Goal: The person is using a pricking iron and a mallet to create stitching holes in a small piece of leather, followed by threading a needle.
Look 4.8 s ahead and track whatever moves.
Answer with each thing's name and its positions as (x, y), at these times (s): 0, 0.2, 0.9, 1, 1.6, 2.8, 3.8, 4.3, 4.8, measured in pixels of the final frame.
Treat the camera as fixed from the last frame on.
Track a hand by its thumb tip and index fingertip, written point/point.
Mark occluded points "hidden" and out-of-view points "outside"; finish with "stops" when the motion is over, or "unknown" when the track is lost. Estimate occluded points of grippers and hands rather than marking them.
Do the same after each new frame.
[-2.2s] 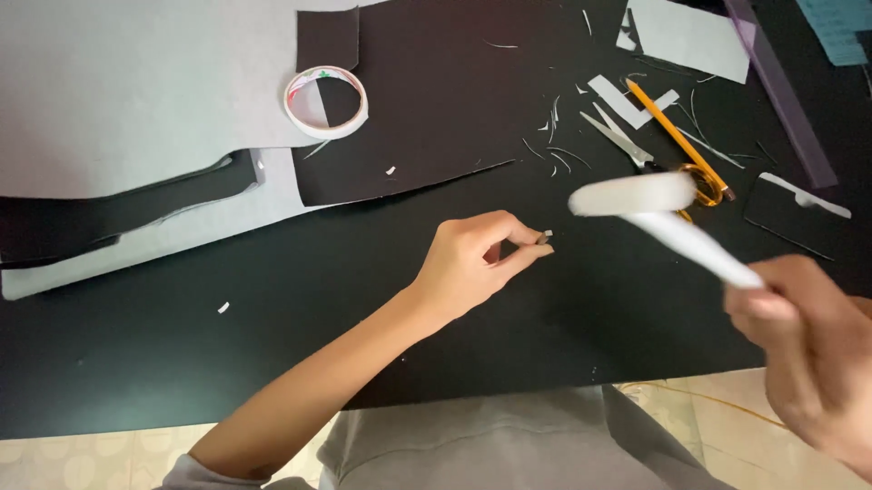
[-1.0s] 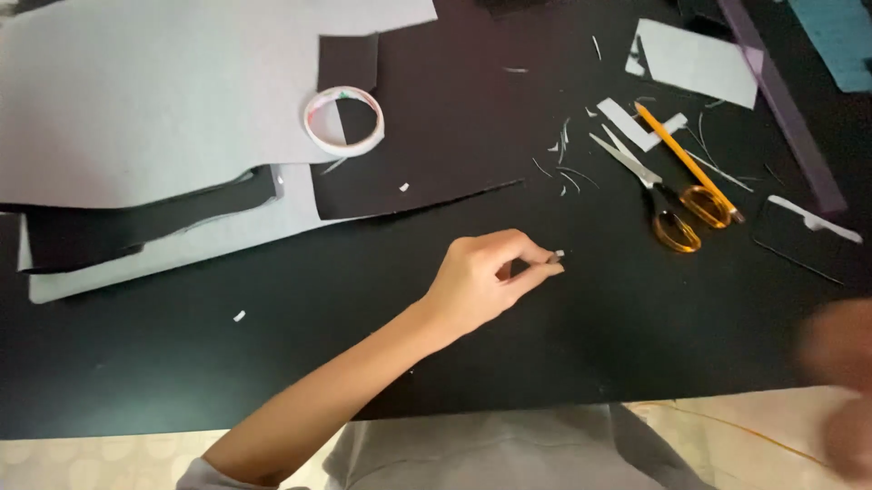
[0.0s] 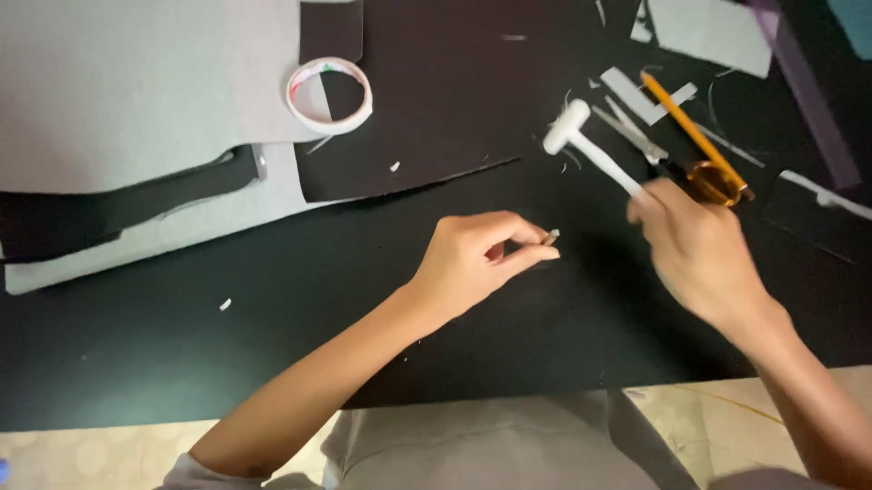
white mallet: (594, 154) (544, 145) (543, 121) stops
metal pricking iron: (550, 238) (545, 239) (546, 229) (546, 224) (584, 171) (456, 119) stops
small dark leather card holder piece: hidden hidden (501, 243) (499, 241) (508, 247) (479, 212) (478, 239) stops
left hand: (552, 258)/(535, 254) (544, 252)/(537, 247) (516, 298)/(516, 269) (511, 296)/(512, 270) (508, 268)/(500, 203) (439, 199)/(449, 177) (523, 306)/(521, 217) (524, 305)/(524, 227) (516, 303)/(522, 245)
right hand: (647, 208)/(637, 225) (580, 173)/(591, 181) (527, 260)/(540, 257) (529, 254)/(542, 254) (566, 196)/(556, 189) (522, 119)/(490, 145) (771, 21)/(756, 23) (632, 22)/(632, 26) outside

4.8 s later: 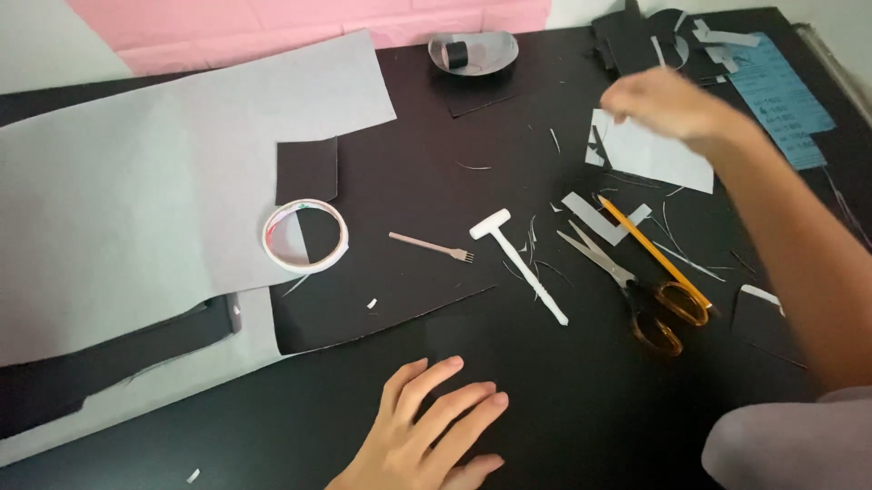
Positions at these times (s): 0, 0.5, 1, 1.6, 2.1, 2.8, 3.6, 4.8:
needle with black thread: hidden hidden hidden hidden hidden hidden (515, 159) (491, 332)
shallow gray dish: (473, 53) (473, 53) (467, 52) (458, 65) (459, 92) (459, 92) (475, 102) (475, 102)
black thread spool: (455, 54) (455, 54) (455, 54) (446, 62) (445, 86) (448, 87) (446, 95) (446, 95)
left hand: (503, 458)/(503, 402) (495, 441)/(500, 400) (501, 412)/(496, 400) (484, 394)/(482, 393) (490, 417)/(493, 401) (484, 437)/(500, 407) (425, 373)/(432, 358) (484, 339)/(481, 340)
right hand: (612, 107)/(602, 117) (566, 124)/(557, 121) (489, 76)/(478, 66) (471, 93)/(473, 88) (486, 102)/(492, 113) (486, 109)/(496, 107) (522, 168)/(501, 118) (499, 341)/(471, 284)

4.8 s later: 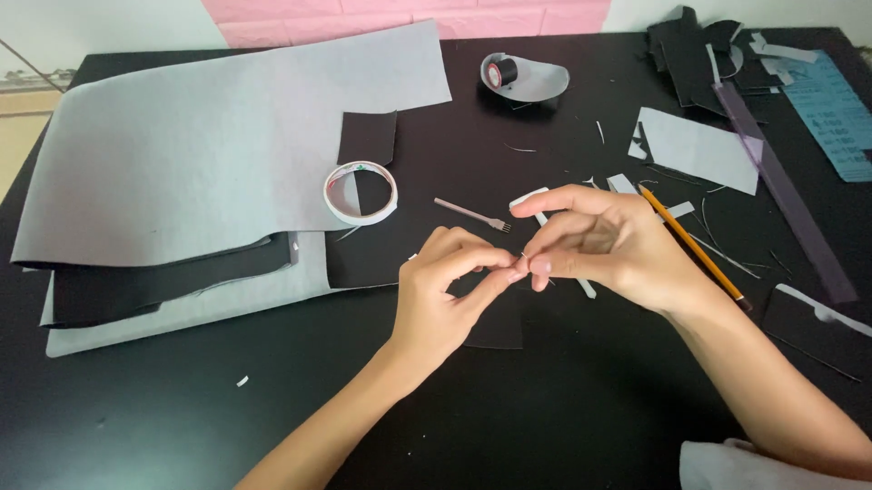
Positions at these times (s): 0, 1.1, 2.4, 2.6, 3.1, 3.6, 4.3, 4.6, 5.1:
needle with black thread: (525, 261) (509, 244) (496, 261) (494, 259) (501, 258) (550, 245) (505, 298) (513, 294) (521, 305)
left hand: (518, 269)/(515, 268) (487, 275)/(488, 269) (491, 268)/(490, 260) (488, 265)/(489, 253) (499, 276)/(501, 256) (444, 300)/(450, 298) (504, 302)/(505, 302) (507, 302)/(508, 292) (514, 310)/(514, 298)
right hand: (531, 269)/(512, 217) (531, 235)/(522, 221) (500, 270)/(497, 204) (498, 266)/(491, 227) (501, 253)/(499, 250) (558, 240)/(554, 237) (519, 297)/(499, 295) (516, 298)/(497, 299) (520, 315)/(513, 319)

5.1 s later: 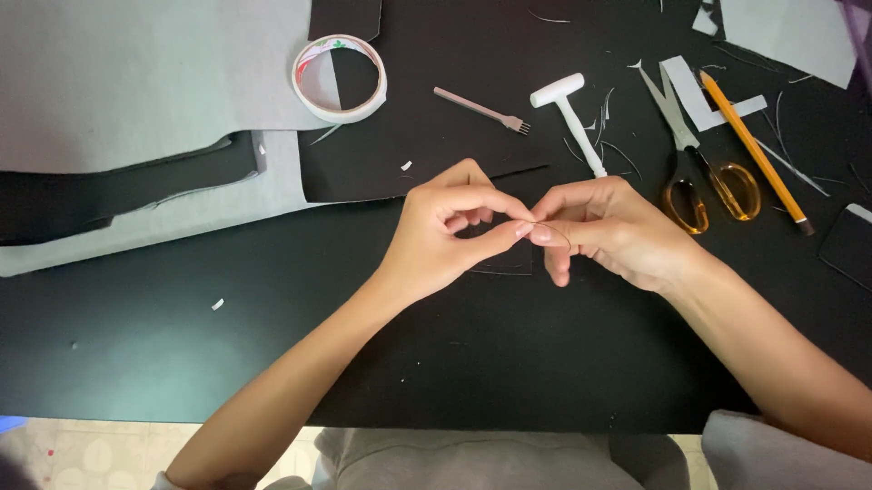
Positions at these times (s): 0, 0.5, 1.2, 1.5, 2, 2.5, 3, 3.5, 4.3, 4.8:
needle with black thread: (537, 225) (531, 219) (528, 207) (530, 210) (536, 221) (530, 213) (526, 212) (534, 211) (527, 222) (522, 218)
left hand: (528, 231)/(530, 216) (522, 222)/(524, 222) (521, 209)/(523, 197) (523, 217)/(523, 206) (526, 222)/(531, 223) (522, 218)/(529, 216) (523, 218)/(525, 206) (522, 216)/(527, 207) (523, 230)/(526, 219) (519, 224)/(516, 217)
right hand: (534, 235)/(525, 240) (543, 215)/(531, 219) (532, 212)/(516, 214) (538, 211)/(528, 211) (547, 214)/(543, 215) (550, 213)/(540, 216) (543, 211)/(534, 214) (539, 206)/(539, 209) (547, 206)/(540, 222) (540, 211)/(538, 215)

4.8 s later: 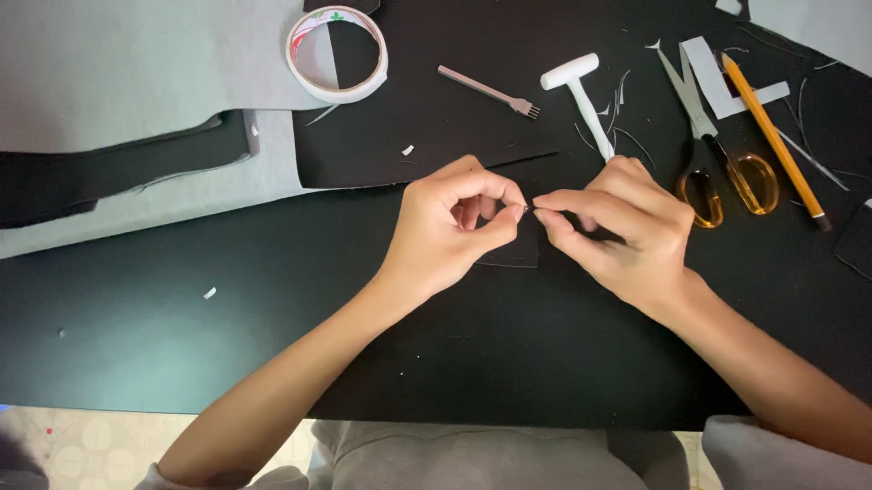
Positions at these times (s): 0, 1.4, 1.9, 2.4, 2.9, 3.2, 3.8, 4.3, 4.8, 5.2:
needle with black thread: (530, 207) (532, 199) (537, 201) (530, 203) (578, 198) (571, 195) (547, 214) (565, 194) (690, 131) (609, 163)
left hand: (527, 214)/(524, 205) (512, 203)/(516, 203) (508, 206)/(516, 178) (519, 205)/(523, 198) (482, 169)/(478, 178) (472, 169)/(468, 177) (533, 218)/(534, 187) (544, 206)/(535, 211) (534, 221)/(520, 171) (522, 225)/(510, 188)
right hand: (549, 199)/(547, 204) (558, 196)/(548, 193) (555, 196)/(548, 191) (548, 205)/(546, 200) (674, 123)/(666, 110) (589, 202)/(590, 182) (580, 198)/(576, 209) (585, 204)/(597, 144) (664, 159)/(654, 156) (620, 186)/(606, 179)

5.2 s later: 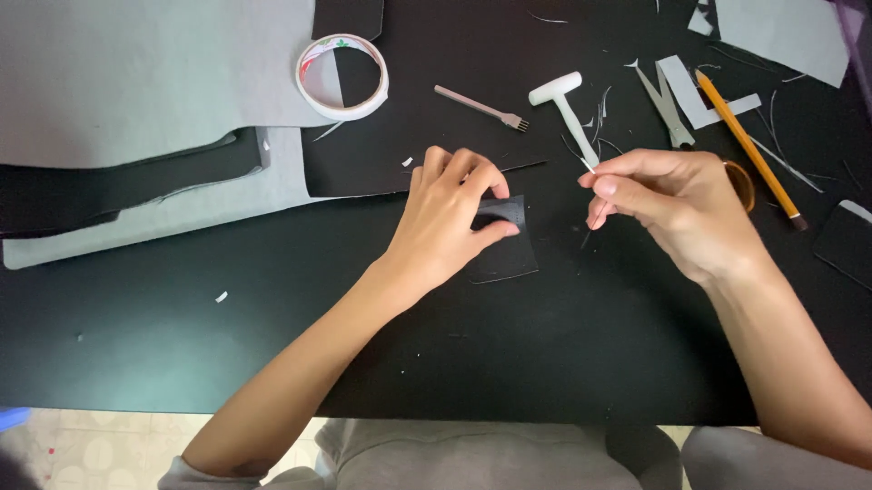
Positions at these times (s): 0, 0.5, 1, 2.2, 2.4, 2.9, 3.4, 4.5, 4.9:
small dark leather card holder piece: (501, 240) (520, 245) (519, 241) (503, 242) (505, 241) (524, 218) (517, 198) (497, 216) (489, 229)
needle with black thread: (589, 167) (567, 192) (556, 205) (546, 210) (555, 211) (568, 188) (581, 189) (549, 214) (535, 230)
left hand: (513, 229)/(501, 193) (524, 220)/(524, 215) (525, 224)/(531, 210) (516, 222)/(526, 212) (518, 216)/(524, 214) (522, 238)/(523, 147) (516, 232)/(521, 137) (518, 214)/(519, 183) (514, 214)/(521, 202)
right hand: (599, 188)/(587, 182) (580, 208)/(566, 195) (574, 220)/(560, 208) (564, 221)/(552, 211) (569, 221)/(559, 217) (579, 201)/(573, 187) (593, 199)/(590, 185) (562, 223)/(555, 214) (551, 240)/(540, 226)

